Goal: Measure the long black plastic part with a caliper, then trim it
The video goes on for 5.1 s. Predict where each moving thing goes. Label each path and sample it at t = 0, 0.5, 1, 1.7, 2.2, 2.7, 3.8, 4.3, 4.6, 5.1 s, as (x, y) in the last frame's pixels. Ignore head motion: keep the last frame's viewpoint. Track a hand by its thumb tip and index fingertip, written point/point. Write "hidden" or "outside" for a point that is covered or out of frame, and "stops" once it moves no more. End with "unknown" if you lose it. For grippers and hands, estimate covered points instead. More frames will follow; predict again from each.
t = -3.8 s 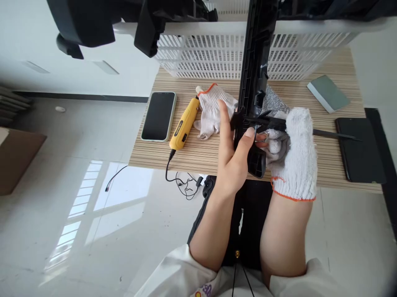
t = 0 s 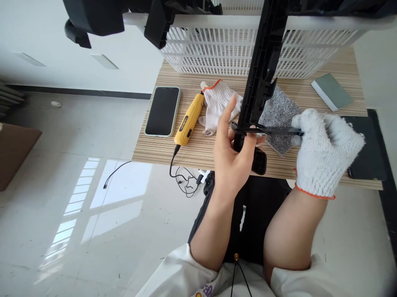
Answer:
long black plastic part: (265, 50) (265, 54) (305, 8) outside (261, 8) (249, 17) (257, 18) (287, 14) (268, 19) (278, 18)
black caliper: (280, 130) (277, 131) (277, 123) (277, 104) (275, 102) (269, 110) (272, 108) (278, 109) (270, 109) (288, 105)
left hand: (257, 124)/(236, 96) (254, 124)/(247, 110) (258, 127)/(241, 115) (250, 121)/(236, 113) (246, 122)/(234, 112) (243, 121)/(231, 113) (247, 124)/(233, 113) (259, 127)/(246, 118) (256, 124)/(242, 117) (253, 124)/(240, 119)
right hand: (307, 112)/(290, 124) (305, 109)/(280, 134) (307, 101)/(282, 126) (321, 70)/(288, 102) (313, 68)/(277, 95) (300, 85)/(269, 99) (301, 95)/(282, 96) (292, 99)/(278, 85) (288, 94)/(281, 74) (289, 112)/(312, 62)

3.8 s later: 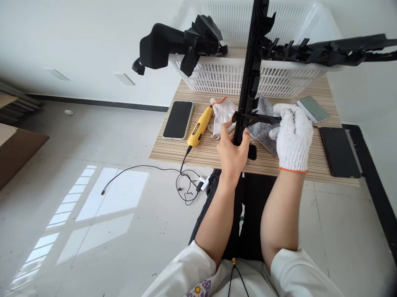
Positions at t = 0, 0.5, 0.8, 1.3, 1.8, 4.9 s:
long black plastic part: (253, 63) (272, 62) (260, 64) (266, 64) (263, 65) (268, 73)
black caliper: (265, 119) (270, 119) (263, 118) (277, 117) (276, 112) (283, 119)
left hand: (247, 130)/(236, 122) (256, 132)/(245, 125) (254, 130)/(243, 125) (251, 130)/(241, 126) (250, 131)/(241, 122) (262, 130)/(248, 116)
right hand: (285, 110)/(272, 110) (279, 112)/(269, 103) (275, 108)/(270, 96) (278, 121)/(290, 89) (275, 119)/(282, 102) (300, 114)/(294, 107)

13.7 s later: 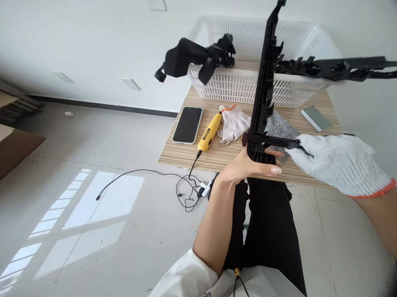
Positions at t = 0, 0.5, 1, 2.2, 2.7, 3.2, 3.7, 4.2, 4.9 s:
long black plastic part: (265, 83) (264, 84) (267, 82) (271, 88) (280, 96) (263, 99) (266, 97) (269, 102) (273, 102)
black caliper: (279, 142) (276, 137) (267, 136) (275, 122) (280, 133) (286, 125) (276, 119) (273, 125) (283, 121)
left hand: (287, 170)/(281, 156) (278, 143)/(271, 145) (271, 141)/(263, 143) (263, 131)/(263, 139) (265, 146)/(265, 146) (265, 142)/(264, 150) (265, 141)/(262, 148) (267, 143)/(263, 150) (269, 144)/(265, 149)
right hand: (311, 145)/(303, 153) (291, 143)/(300, 151) (273, 131)/(280, 153) (285, 126)/(278, 121) (293, 128)/(289, 117) (308, 121)/(296, 114) (286, 112)/(278, 111) (283, 118)/(287, 126) (291, 127)/(299, 120)

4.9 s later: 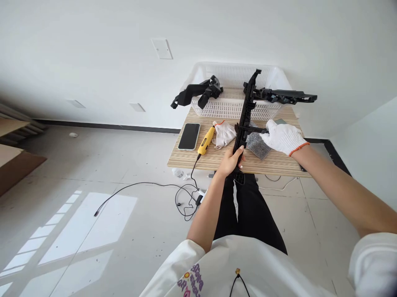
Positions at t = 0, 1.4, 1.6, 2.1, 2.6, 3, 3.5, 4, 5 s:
long black plastic part: (246, 118) (240, 117) (240, 115) (239, 116) (240, 115) (240, 116) (240, 113) (228, 120) (235, 121)
black caliper: (256, 130) hidden (251, 135) (257, 131) (284, 135) (291, 127) (274, 135) (278, 134) (278, 134)
gray speckled cloth: (258, 144) (258, 144) (258, 144) (258, 144) (258, 144) (258, 144) (258, 144) (258, 144) (240, 147)
left hand: (246, 145)/(246, 150) (245, 143)/(240, 151) (245, 143)/(241, 151) (245, 144)/(241, 150) (245, 145)/(240, 153) (245, 145)/(241, 152) (245, 145)/(242, 151) (240, 141)/(237, 149) (242, 144)/(237, 150)

